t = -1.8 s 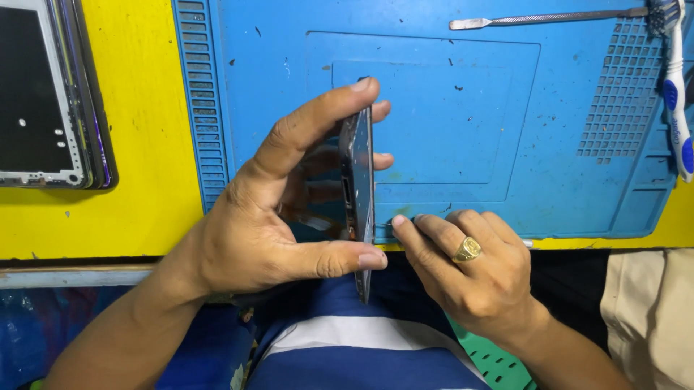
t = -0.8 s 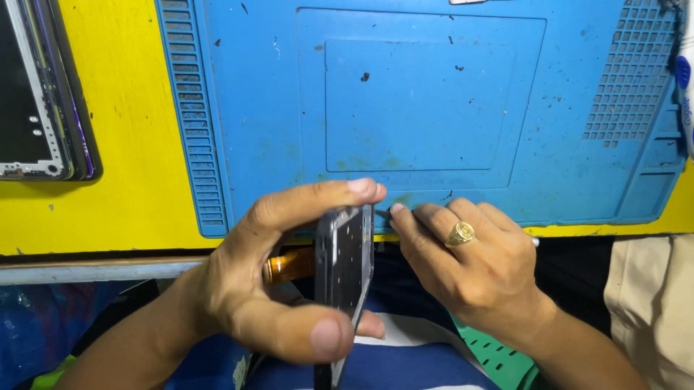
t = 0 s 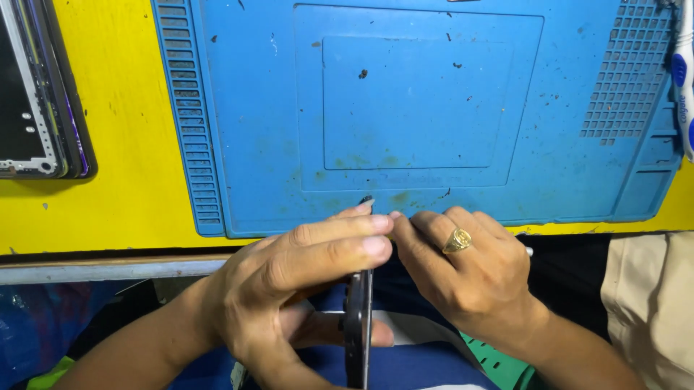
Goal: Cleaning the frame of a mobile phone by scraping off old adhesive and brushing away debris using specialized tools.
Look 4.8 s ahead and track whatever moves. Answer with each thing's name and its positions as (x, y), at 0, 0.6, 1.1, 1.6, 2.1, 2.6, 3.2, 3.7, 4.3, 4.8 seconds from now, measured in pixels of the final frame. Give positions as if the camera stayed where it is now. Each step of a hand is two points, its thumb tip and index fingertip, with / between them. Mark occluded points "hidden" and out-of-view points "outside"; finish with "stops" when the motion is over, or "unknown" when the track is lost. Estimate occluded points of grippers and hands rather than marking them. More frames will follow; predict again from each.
black and silver phone frame: (359, 303) (360, 295) (338, 196) (342, 190) (340, 221) (327, 211) (328, 214) (354, 282) (336, 153) (491, 50)
silver craft knife: (455, 232) (455, 221) (460, 200) (459, 204) (458, 209) (457, 208) (458, 211) (456, 224) (530, 122) (556, 177)
left hand: (377, 370)/(363, 251) (391, 368)/(376, 328) (371, 304)/(333, 165) (374, 301)/(341, 160) (369, 315)/(335, 212) (361, 314)/(316, 197) (363, 315)/(318, 206) (370, 323)/(367, 244) (350, 249)/(343, 93) (481, 274)/outside
right hand: (398, 221)/(395, 219) (394, 206)/(395, 201) (402, 194)/(394, 185) (405, 196)/(393, 194) (400, 197)/(396, 198) (401, 197)/(394, 198) (397, 203)/(393, 201) (395, 211)/(392, 209) (542, 104)/(549, 83) (405, 229)/(464, 121)

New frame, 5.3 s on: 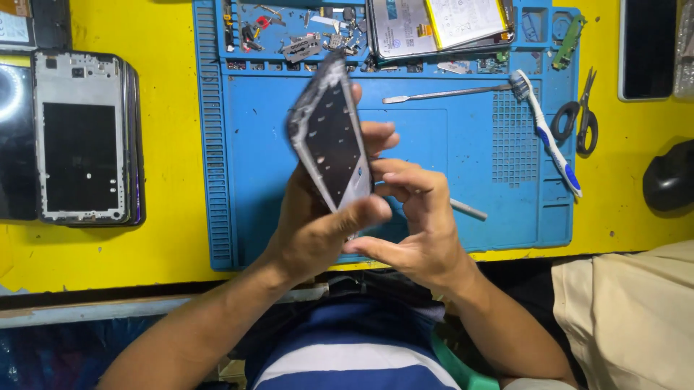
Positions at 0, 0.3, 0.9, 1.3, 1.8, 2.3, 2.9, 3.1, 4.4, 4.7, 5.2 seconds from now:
black and silver phone frame: (334, 146) (271, 95) (217, 71) (210, 78) (206, 77) (200, 86) (164, 82) (128, 76) (164, 87) (201, 96) (221, 105)
silver craft knife: (450, 203) (433, 195) (506, 147) stops
white and blue toothbrush: (543, 132) (543, 132) (547, 137) (477, 170) (442, 161) (396, 147) (349, 211) (357, 146) (368, 284) (461, 252) (373, 365)
left hand: (379, 208)/(352, 96) (255, 127)/(307, 41) (140, 80)/(256, 8) (116, 74)/(250, 38) (113, 70)/(243, 30) (106, 74)/(223, 30) (46, 81)/(173, 24) (2, 82)/(135, 16) (53, 92)/(181, 33) (107, 93)/(220, 47) (131, 97)/(240, 68)
right hand: (351, 249)/(393, 179) (413, 209)/(422, 182) (550, 153)/(557, 131) (491, 190)/(484, 167) (460, 184)/(447, 158) (414, 169)/(399, 143) (372, 226)/(344, 209) (377, 160)/(356, 140) (395, 301)/(365, 284) (477, 281)/(456, 262) (399, 366)/(360, 358)

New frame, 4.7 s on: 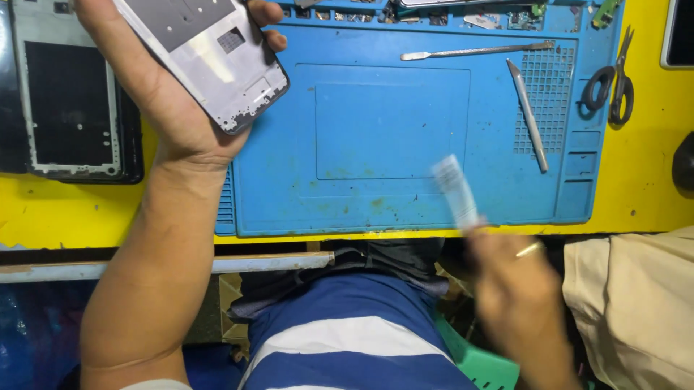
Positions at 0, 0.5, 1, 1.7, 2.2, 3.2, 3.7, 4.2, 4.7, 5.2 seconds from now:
black and silver phone frame: (201, 30) (223, 43) (167, 35) (65, 41) (86, 38) (224, 66) (250, 98) (287, 123) (301, 138) (323, 146)
white and blue toothbrush: (475, 225) (377, 335) (417, 145) (306, 305) (258, 187) (404, 204) (414, 203) (409, 232) (465, 174) (570, 83)
left hand: (88, 14)/outside (118, 21)/outside (35, 19)/outside outside outside (133, 54)/outside (166, 104)/(321, 66) (209, 90)/(335, 78) (236, 107)/(337, 93) (343, 167)/(304, 46)
right hand: (489, 256)/(469, 236) (404, 337)/(365, 328) (436, 176)/(423, 138) (342, 302)/(298, 303) (300, 207)/(262, 178) (411, 225)/(410, 191) (440, 214)/(414, 196) (434, 239)/(410, 229) (475, 188)/(470, 169) (538, 111)/(543, 90)

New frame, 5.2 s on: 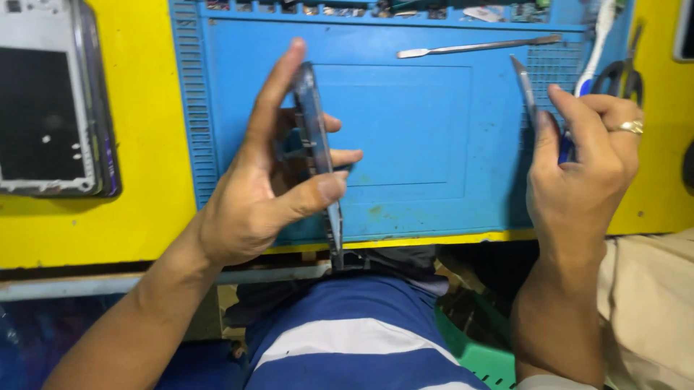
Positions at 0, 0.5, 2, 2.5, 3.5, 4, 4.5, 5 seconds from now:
silver craft knife: (531, 106) (437, 203) (407, 187) (404, 177) (383, 123) (393, 152) (406, 230) (409, 237)
white and blue toothbrush: (586, 81) (560, 120) stops
left hand: (341, 185)/(295, 50) (342, 167)/(307, 66) (330, 177)/(296, 68) (327, 178)/(299, 70) (322, 184)/(301, 71) (323, 182)/(300, 72) (325, 175)/(301, 71) (330, 184)/(304, 73)
right hand: (549, 111)/(556, 89) (414, 209)/(389, 192) (355, 181)/(349, 181) (352, 172)/(347, 173) (348, 109)/(340, 104) (343, 140)/(340, 132) (362, 228)/(357, 216) (364, 234)/(360, 221)

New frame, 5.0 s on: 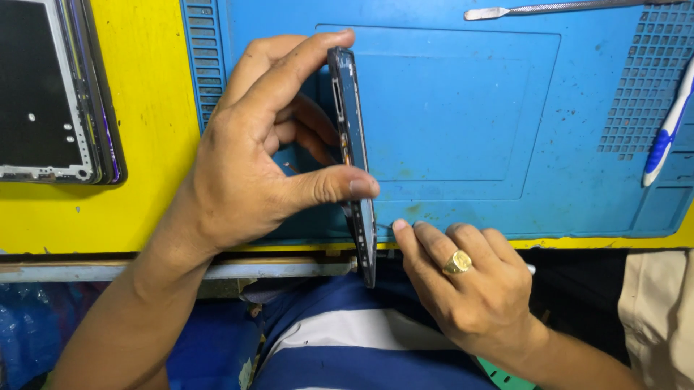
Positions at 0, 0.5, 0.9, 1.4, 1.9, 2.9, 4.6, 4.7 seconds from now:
black and silver phone frame: (354, 163) (352, 190) (344, 271) (364, 295) (368, 310) (345, 266) (289, 129) (293, 131)
silver craft knife: (455, 247) (457, 239) (455, 255) (466, 219) (462, 256) (506, 181) (512, 148) (512, 148)
white and blue toothbrush: (674, 114) (674, 114) (674, 114) (674, 114) (674, 114) (674, 114) (651, 127) (546, 196)
left hand: (372, 190)/(345, 40) (373, 287)/(341, 101) (363, 360)/(337, 264) (367, 336)/(381, 206) (378, 354)/(376, 230) (369, 360)/(293, 197) (176, 154)/(355, 28) (181, 162)/(356, 26)
right hand: (402, 241)/(399, 225) (401, 231)/(399, 220) (399, 249)/(397, 236) (413, 203)/(407, 196) (412, 245)/(404, 235) (470, 176)/(464, 157) (632, 174)/(645, 150) (543, 219)/(546, 192)

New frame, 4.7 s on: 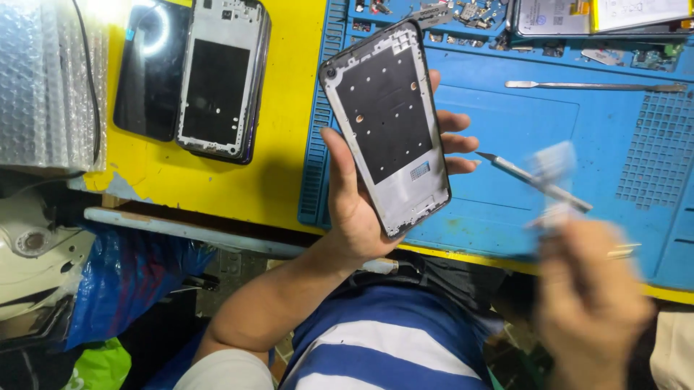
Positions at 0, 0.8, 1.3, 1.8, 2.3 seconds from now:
black and silver phone frame: (386, 130) (362, 123) (397, 154) (419, 211) (419, 232)
white and blue toothbrush: (562, 222) (472, 241) (496, 242) (522, 218) (452, 265)
left hand: (320, 136)/(434, 77) (297, 143)/(414, 65) (341, 123)/(451, 124) (387, 164)/(463, 188) (395, 188)/(464, 216)
right hand: (558, 239)/(560, 215) (479, 279)/(457, 250) (516, 271)/(485, 245) (553, 244)/(514, 217) (499, 277)/(457, 256)

